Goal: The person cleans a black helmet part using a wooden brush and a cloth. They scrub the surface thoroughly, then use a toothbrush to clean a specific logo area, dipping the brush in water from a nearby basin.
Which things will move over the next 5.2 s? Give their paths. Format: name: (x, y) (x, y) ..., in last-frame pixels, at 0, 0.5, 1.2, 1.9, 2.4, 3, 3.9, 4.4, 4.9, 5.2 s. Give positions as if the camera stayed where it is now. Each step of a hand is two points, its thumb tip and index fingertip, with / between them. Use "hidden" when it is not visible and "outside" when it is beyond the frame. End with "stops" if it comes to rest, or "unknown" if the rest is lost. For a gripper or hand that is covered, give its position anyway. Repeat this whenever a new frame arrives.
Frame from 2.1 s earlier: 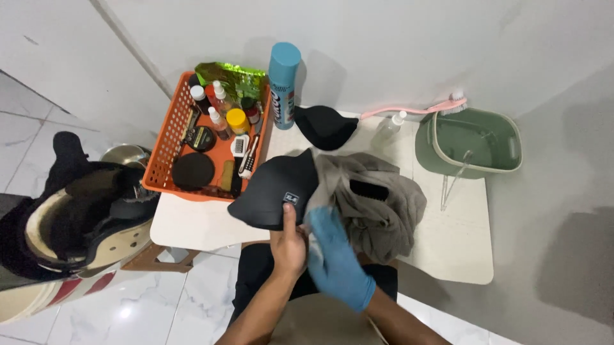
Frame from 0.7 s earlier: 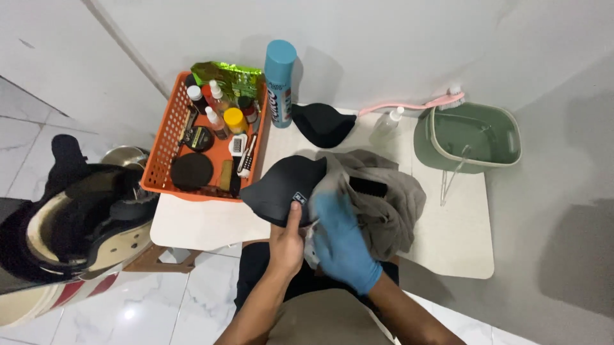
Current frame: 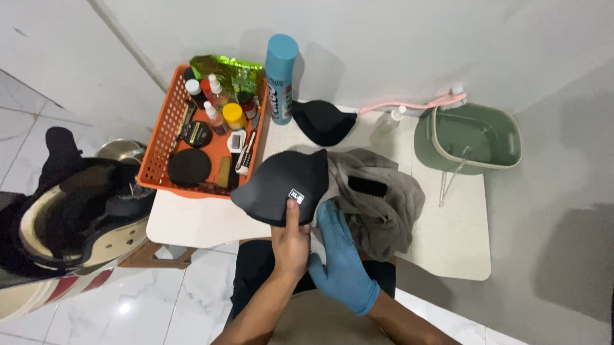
black helmet pad with XL-R label: (283, 188) (279, 191) (271, 187) (256, 201) (261, 200) (245, 176) (244, 174) (238, 184) (246, 187) (246, 191)
clear toothbrush: (454, 175) (454, 175) (454, 175) (454, 175) (454, 175) (454, 175) (454, 175) (454, 175) (456, 172) (483, 137)
left hand: (290, 205)/(295, 191) (287, 208)/(289, 193) (278, 201)/(271, 177) (252, 239)/(251, 194) (258, 237)/(254, 193) (251, 213)/(244, 165) (248, 207)/(243, 165) (244, 215)/(237, 177) (253, 211)/(248, 183) (265, 220)/(257, 205)
right hand: (316, 258)/(323, 213) (310, 264)/(309, 215) (320, 219)/(317, 181) (296, 231)/(287, 218) (296, 234)/(288, 219) (301, 260)/(293, 236) (413, 334)/(404, 320) (479, 256)/(490, 256) (436, 184)/(459, 183) (485, 149)/(486, 143)

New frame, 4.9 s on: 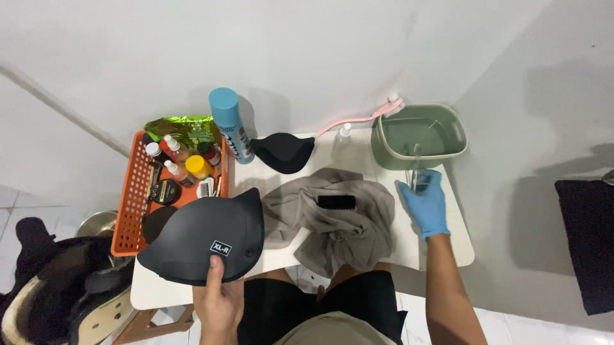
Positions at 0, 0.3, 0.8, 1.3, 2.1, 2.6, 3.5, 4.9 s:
black helmet pad with XL-R label: (206, 239) (208, 243) (208, 249) (210, 243) (208, 249) (220, 240) (238, 244) (255, 245)
clear toothbrush: (414, 170) (430, 130) (415, 131) (428, 146) (428, 124) (428, 158) (302, 236) (306, 240)
left hand: (217, 262)/(210, 233) (234, 265)/(221, 254) (214, 273)/(211, 251) (214, 266)/(212, 241) (213, 269)/(207, 242) (220, 260)/(222, 234) (242, 263)/(254, 243) (258, 263)/(269, 245)
right hand: (399, 185)/(420, 178) (435, 142)/(435, 135) (422, 134)/(416, 130) (435, 161)/(434, 146) (436, 130)/(431, 122) (433, 165)/(433, 161) (305, 237)/(309, 232) (315, 241)/(318, 236)

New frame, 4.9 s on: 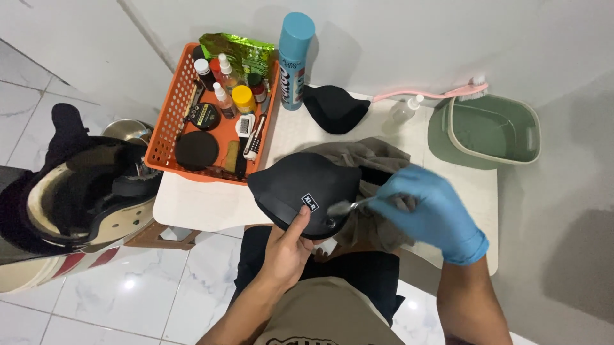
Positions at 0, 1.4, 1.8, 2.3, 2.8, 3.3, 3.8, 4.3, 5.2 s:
black helmet pad with XL-R label: (304, 193) (302, 191) (292, 194) (279, 201) (273, 204) (287, 188) (293, 184) (293, 181) (301, 188)
clear toothbrush: (365, 202) (352, 213) (349, 216) (323, 239) (310, 258) (332, 228) (348, 197) (351, 202) (348, 221)
left hand: (304, 211)/(316, 197) (304, 209)/(316, 197) (295, 209)/(303, 186) (285, 220)/(289, 189) (281, 224)/(288, 195) (295, 208)/(298, 180) (299, 201)/(306, 174) (299, 202)/(309, 181) (306, 206)/(318, 188)
right hand: (375, 205)/(381, 201) (361, 220)/(364, 210) (369, 199)/(373, 203) (354, 219)/(363, 214) (355, 229)/(361, 223) (365, 211)/(369, 207) (371, 194)/(377, 191) (372, 194)/(378, 187) (365, 216)/(367, 207)

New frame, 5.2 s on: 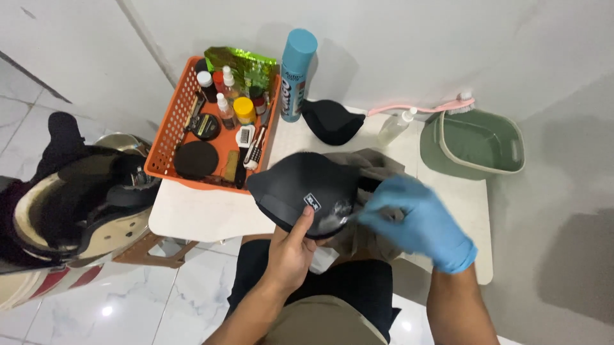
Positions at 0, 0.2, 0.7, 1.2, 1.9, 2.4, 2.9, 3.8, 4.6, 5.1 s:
black helmet pad with XL-R label: (303, 194) (304, 194) (294, 196) (282, 196) (263, 196) (292, 188) (287, 176) (292, 184) (292, 184) (298, 186)
grey cloth: (369, 192) (369, 192) (369, 192) (369, 192) (374, 203) (376, 207) (377, 203) (378, 204) (377, 202) (382, 205)
clear toothbrush: (357, 215) (373, 201) (474, 166) (465, 181) stops
left hand: (308, 211)/(319, 195) (308, 212)/(319, 197) (296, 213)/(311, 207) (286, 215)/(290, 201) (268, 214)/(274, 197) (311, 208)/(304, 191) (298, 194)/(302, 184) (307, 207)/(313, 190) (304, 205)/(310, 188) (308, 209)/(321, 218)
right hand: (364, 220)/(367, 211) (379, 206)/(382, 200) (464, 187)/(465, 184) (452, 199)/(466, 192) (327, 199)/(327, 193) (332, 213)/(330, 183) (316, 236)/(315, 203) (334, 226)/(337, 186) (331, 215)/(331, 201) (329, 208)/(334, 201)

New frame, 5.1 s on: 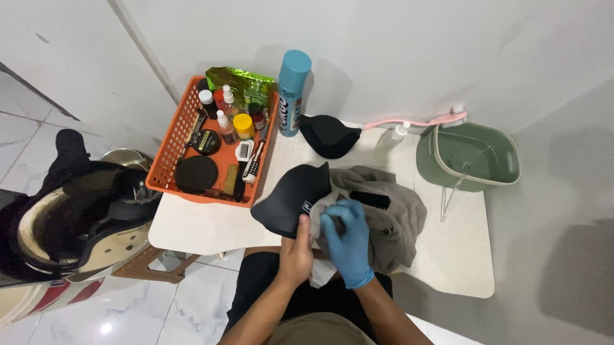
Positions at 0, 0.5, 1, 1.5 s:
left hand: (303, 221)/(316, 230) (302, 224)/(313, 209) (303, 224)/(308, 208) (293, 216)/(300, 200)
right hand: (323, 220)/(327, 213) (322, 226)/(325, 222) (328, 210)/(331, 204) (307, 256)/(317, 213)

